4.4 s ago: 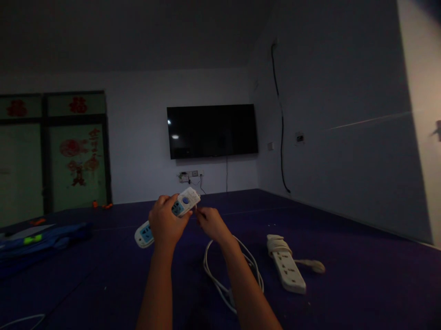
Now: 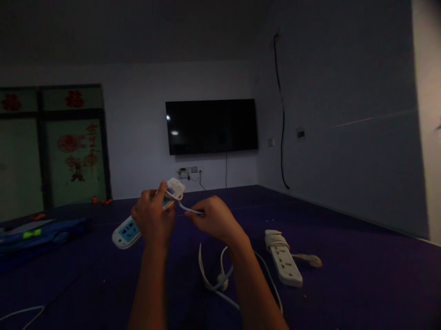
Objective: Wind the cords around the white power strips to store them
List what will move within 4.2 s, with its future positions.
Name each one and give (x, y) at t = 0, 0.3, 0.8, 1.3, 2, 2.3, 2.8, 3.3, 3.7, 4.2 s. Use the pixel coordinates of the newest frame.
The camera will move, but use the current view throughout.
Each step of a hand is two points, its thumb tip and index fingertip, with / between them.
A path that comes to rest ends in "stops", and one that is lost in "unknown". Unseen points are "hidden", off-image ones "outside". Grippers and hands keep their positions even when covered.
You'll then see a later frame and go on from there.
white corded power strip with blue sockets: (150, 215) (174, 210) (194, 217) (202, 225) (211, 227) (213, 226) (217, 227) (197, 212) (192, 199) (179, 200)
left hand: (170, 201)/(164, 184) (190, 209)/(196, 190) (208, 226)/(219, 186) (217, 236)/(227, 196) (236, 248)/(229, 194) (237, 247)/(230, 199) (243, 251)/(239, 208) (222, 225)/(211, 191) (207, 201)/(194, 182) (196, 196)/(175, 180)
right hand: (187, 215)/(195, 225) (198, 209)/(203, 217) (213, 206)/(218, 207) (219, 207)/(224, 205) (226, 200)/(230, 206) (230, 196)/(230, 203) (230, 203)/(229, 201) (218, 197)/(213, 199) (209, 201)/(207, 201) (201, 204)/(196, 209)

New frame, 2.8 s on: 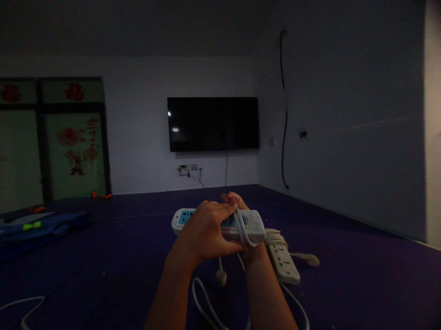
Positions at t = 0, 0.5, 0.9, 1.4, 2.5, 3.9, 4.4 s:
white corded power strip with blue sockets: (218, 225) (198, 209) (193, 196) (180, 197) (200, 196) (178, 198) (174, 196)
left hand: (244, 248)/(241, 206) (223, 222)/(213, 189) (209, 198)/(196, 179) (197, 193)/(176, 177) (203, 194)/(193, 177) (184, 185)/(181, 188) (182, 187)/(175, 189)
right hand: (231, 201)/(230, 199) (219, 195)/(214, 196) (211, 198)/(208, 198) (201, 201)/(197, 206) (212, 181)/(208, 191) (203, 184)/(197, 192) (187, 199)/(183, 204)

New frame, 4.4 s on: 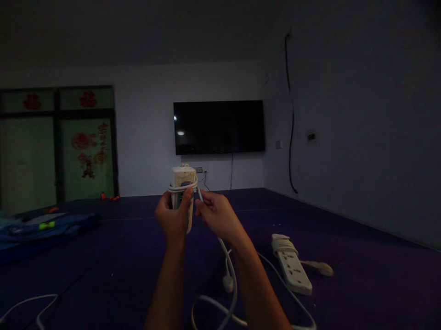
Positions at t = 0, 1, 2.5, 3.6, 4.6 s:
white corded power strip with blue sockets: (183, 198) (206, 200) (191, 192) (206, 193) (205, 191)
left hand: (190, 190)/(183, 191) (206, 199)/(204, 190) (200, 193)/(188, 184) (212, 205)/(199, 180) (210, 200)/(197, 180)
right hand: (195, 202)/(191, 206) (208, 190)/(207, 195) (200, 200)/(196, 202) (215, 189)/(216, 209) (211, 188)/(213, 205)

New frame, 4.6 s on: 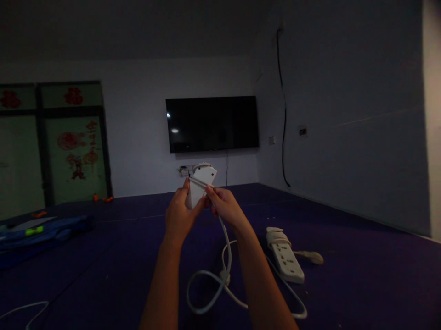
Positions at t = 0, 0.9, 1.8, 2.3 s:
white corded power strip with blue sockets: (198, 189) (183, 186) (191, 185) (197, 187)
left hand: (204, 197)/(190, 178) (192, 194)/(172, 175) (190, 197)/(186, 186) (202, 200)/(191, 181)
right hand: (204, 185)/(207, 202) (206, 192)/(203, 201) (187, 188)/(196, 209) (204, 182)/(207, 204)

